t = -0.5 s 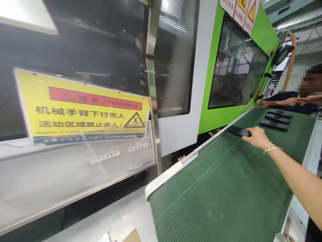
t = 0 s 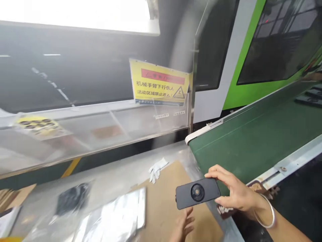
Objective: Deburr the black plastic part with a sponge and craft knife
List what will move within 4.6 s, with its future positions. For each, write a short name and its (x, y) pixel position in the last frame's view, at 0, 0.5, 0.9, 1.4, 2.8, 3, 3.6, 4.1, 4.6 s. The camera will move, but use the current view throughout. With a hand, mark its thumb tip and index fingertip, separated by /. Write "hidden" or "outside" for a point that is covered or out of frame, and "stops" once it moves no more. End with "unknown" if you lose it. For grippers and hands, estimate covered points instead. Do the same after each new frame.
black plastic shell part: (198, 193) outside outside outside hidden hidden outside outside outside
left hand: (187, 212)/(196, 209) outside outside outside unknown
right hand: (219, 201)/(206, 179) outside/(150, 237) outside outside outside outside unknown

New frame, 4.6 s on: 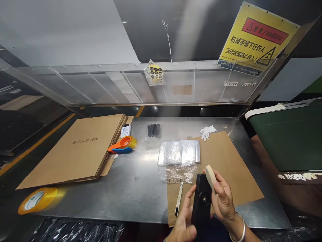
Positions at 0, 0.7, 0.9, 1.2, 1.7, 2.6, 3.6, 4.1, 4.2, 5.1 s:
black plastic shell part: (202, 205) (192, 202) (192, 195) (185, 198) (187, 199) (192, 200) (195, 222) (194, 196) (194, 193) (180, 196)
beige wedge sponge: (210, 177) (209, 180) (207, 182) (204, 189) (209, 220) (200, 191) (195, 195) (190, 220) (193, 209) (195, 206)
left hand: (192, 233)/(196, 185) (192, 238)/(191, 184) (200, 214)/(187, 183) (185, 210)/(183, 185) unknown
right hand: (214, 180)/(208, 169) (212, 179)/(208, 174) (210, 181)/(207, 179) (207, 190)/(202, 182) (214, 241)/(197, 209) (202, 199)/(196, 182) (201, 205)/(190, 191) (194, 224)/(185, 211) (195, 221)/(184, 208) (204, 213)/(196, 208)

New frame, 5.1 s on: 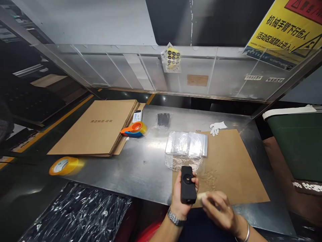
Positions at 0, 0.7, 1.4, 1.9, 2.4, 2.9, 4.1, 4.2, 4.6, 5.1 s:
black plastic shell part: (188, 185) (200, 190) (203, 206) (193, 201) (181, 202) (156, 193) (174, 186) (174, 186) (175, 185) (172, 181)
beige wedge sponge: (202, 197) hidden hidden hidden (213, 179) stops
craft knife: (188, 182) (188, 182) (188, 182) (188, 182) (188, 182) hidden (186, 185) (186, 186) (186, 190) (177, 204)
left hand: (185, 171)/(192, 172) (206, 201)/(196, 174) (200, 205)/(199, 177) (189, 184)/(191, 174) (177, 184)/(190, 193) (152, 185)/(161, 182) (167, 175)/(180, 176) (167, 175)/(180, 175) (167, 175)/(180, 176) (164, 172)/(176, 172)
right hand: (210, 205)/(203, 198) (211, 183)/(209, 168) (211, 186)/(208, 181) (200, 178)/(203, 176) (194, 172)/(193, 175) unknown

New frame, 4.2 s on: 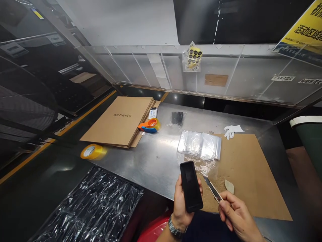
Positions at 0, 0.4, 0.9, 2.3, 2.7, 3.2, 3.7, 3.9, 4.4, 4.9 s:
black plastic shell part: (191, 186) (191, 185) (189, 181) (185, 178) (182, 179) (180, 180) (175, 185) (172, 190) (173, 199) (172, 205)
craft knife: (214, 191) (217, 195) (209, 209) (204, 206) (204, 206) (204, 206) (207, 196) (206, 202) (206, 205) (205, 207)
left hand: (183, 174)/(196, 177) (183, 174)/(196, 177) (181, 171)/(193, 173) (173, 173)/(190, 171) (171, 176)/(188, 172) (169, 179)/(184, 174) (163, 189)/(178, 175) (161, 199)/(177, 180) (161, 214)/(178, 186) (159, 225)/(178, 190)
right hand: (220, 199)/(217, 206) (222, 203)/(214, 204) (215, 219)/(207, 220) (209, 220)/(214, 239) (207, 219)/(212, 240) (206, 220)/(207, 239) (217, 220)/(205, 198) (211, 224)/(200, 199) (209, 227)/(199, 203) (209, 228)/(199, 208)

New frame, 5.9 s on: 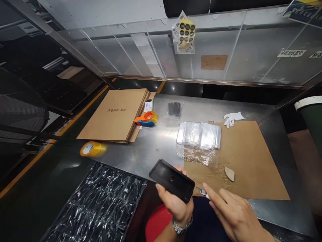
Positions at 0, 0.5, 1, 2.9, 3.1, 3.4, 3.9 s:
black plastic shell part: (172, 180) (180, 178) (182, 179) hidden (189, 175) (196, 174) (209, 179)
craft knife: (206, 194) (207, 197) (208, 198) (211, 195) (226, 218) (224, 192) (211, 196)
left hand: (157, 185)/(175, 171) (167, 175)/(182, 168) (169, 176)/(184, 168) unknown
right hand: (214, 204)/(204, 185) (217, 207)/(207, 189) (220, 208)/(209, 191) (216, 201)/(219, 210) (212, 201)/(210, 219) (216, 199)/(217, 204) (206, 200)/(217, 204)

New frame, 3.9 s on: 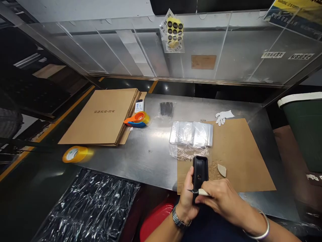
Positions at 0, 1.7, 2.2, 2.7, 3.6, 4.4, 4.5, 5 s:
black plastic shell part: (200, 176) (204, 187) (198, 182) (204, 185) (199, 184) (202, 190) (202, 190) (204, 192)
craft knife: (201, 192) (220, 169) (213, 180) (227, 171) (217, 181) (209, 187) stops
left hand: (194, 167)/(205, 176) (196, 180)/(200, 176) (191, 172)/(202, 174) (200, 169)/(212, 182) (195, 179)/(192, 168) (199, 185)/(195, 173) (198, 185)/(195, 173) (201, 187)/(197, 174)
right hand: (197, 197)/(208, 200) (209, 171)/(208, 172) (203, 188)/(202, 175) (217, 174)/(211, 158) (223, 190)/(212, 178) (214, 193)/(207, 185) (214, 192)/(206, 185) (216, 191)/(207, 181)

